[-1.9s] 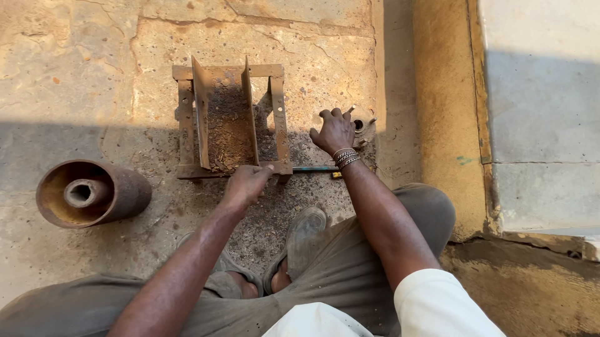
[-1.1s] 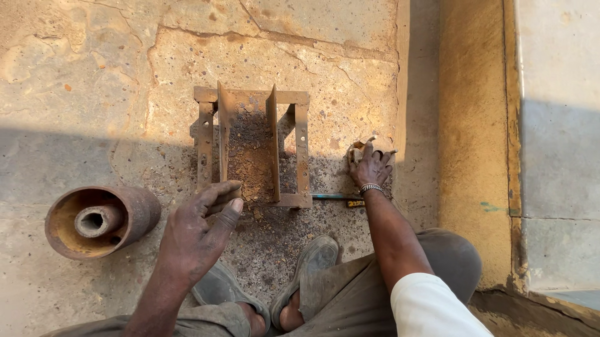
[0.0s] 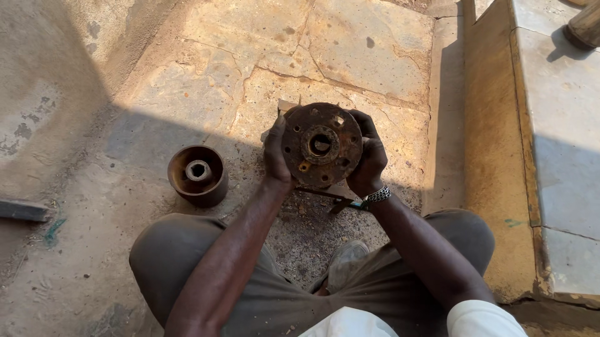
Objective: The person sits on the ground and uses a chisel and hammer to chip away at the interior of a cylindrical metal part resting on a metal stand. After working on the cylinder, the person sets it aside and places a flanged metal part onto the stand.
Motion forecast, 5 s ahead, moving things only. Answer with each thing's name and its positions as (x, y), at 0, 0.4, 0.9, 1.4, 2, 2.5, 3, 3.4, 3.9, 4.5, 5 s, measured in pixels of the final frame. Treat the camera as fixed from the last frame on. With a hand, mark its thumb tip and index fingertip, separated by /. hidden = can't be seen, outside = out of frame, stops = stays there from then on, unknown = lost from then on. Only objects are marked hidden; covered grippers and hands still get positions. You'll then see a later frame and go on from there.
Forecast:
rusty flanged metal hub: (322, 145) (325, 159) (320, 162) (318, 155) (323, 160) stops
yellow metal chisel: (402, 215) (402, 215) (402, 215) (402, 215) (402, 215) (402, 215) (402, 215) (402, 215) (402, 215) (412, 226) (430, 132)
left hand: (280, 124)/(300, 114) (293, 141)/(294, 135) (292, 149)/(288, 145) (292, 147)/(286, 143) (296, 151)/(290, 142) (291, 130)/(290, 116) (289, 119)/(292, 110) (286, 121)/(287, 113) (273, 111)/(271, 104) (292, 121)/(292, 113) (324, 149)/(317, 131)
right hand: (364, 140)/(354, 107) (358, 142)/(349, 148) (351, 149)/(348, 149) (348, 142)/(337, 140) (354, 141)/(344, 139) (373, 226)/(371, 218) (368, 220)/(371, 214) (385, 224)/(390, 221) (404, 227)/(405, 232) (384, 223)/(387, 221) (421, 131)/(428, 128)

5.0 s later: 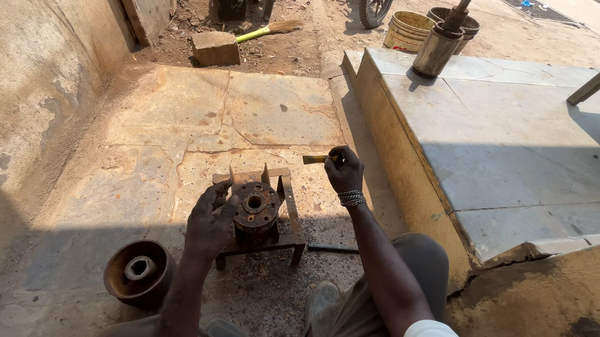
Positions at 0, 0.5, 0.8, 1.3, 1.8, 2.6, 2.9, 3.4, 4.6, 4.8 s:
yellow metal chisel: (321, 159) (260, 198) (252, 182) (237, 176) (225, 181) (229, 175) (251, 182) (261, 174) (238, 173) (236, 174)
left hand: (236, 197)/(229, 183) (252, 206)/(239, 181) (242, 195)/(249, 195) (243, 210)/(238, 199) (273, 271)/(257, 234) (273, 271)/(264, 233) (269, 269)/(261, 234) (270, 268)/(258, 228) (264, 241)/(226, 210) (262, 242)/(226, 210)
right hand: (328, 160)/(332, 156) (261, 176)/(258, 158) (255, 157)/(255, 129) (245, 179)/(241, 162) (242, 183)/(239, 169) (235, 172)/(236, 157) (254, 176)/(254, 161) (268, 173)/(268, 158) (252, 186)/(250, 161) (255, 184)/(254, 158)

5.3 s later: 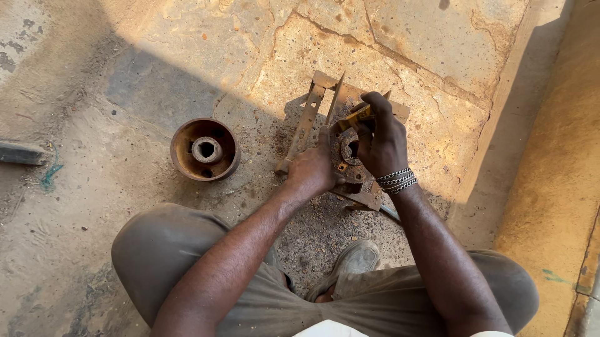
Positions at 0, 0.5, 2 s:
yellow metal chisel: (359, 115) (367, 107) (372, 106)

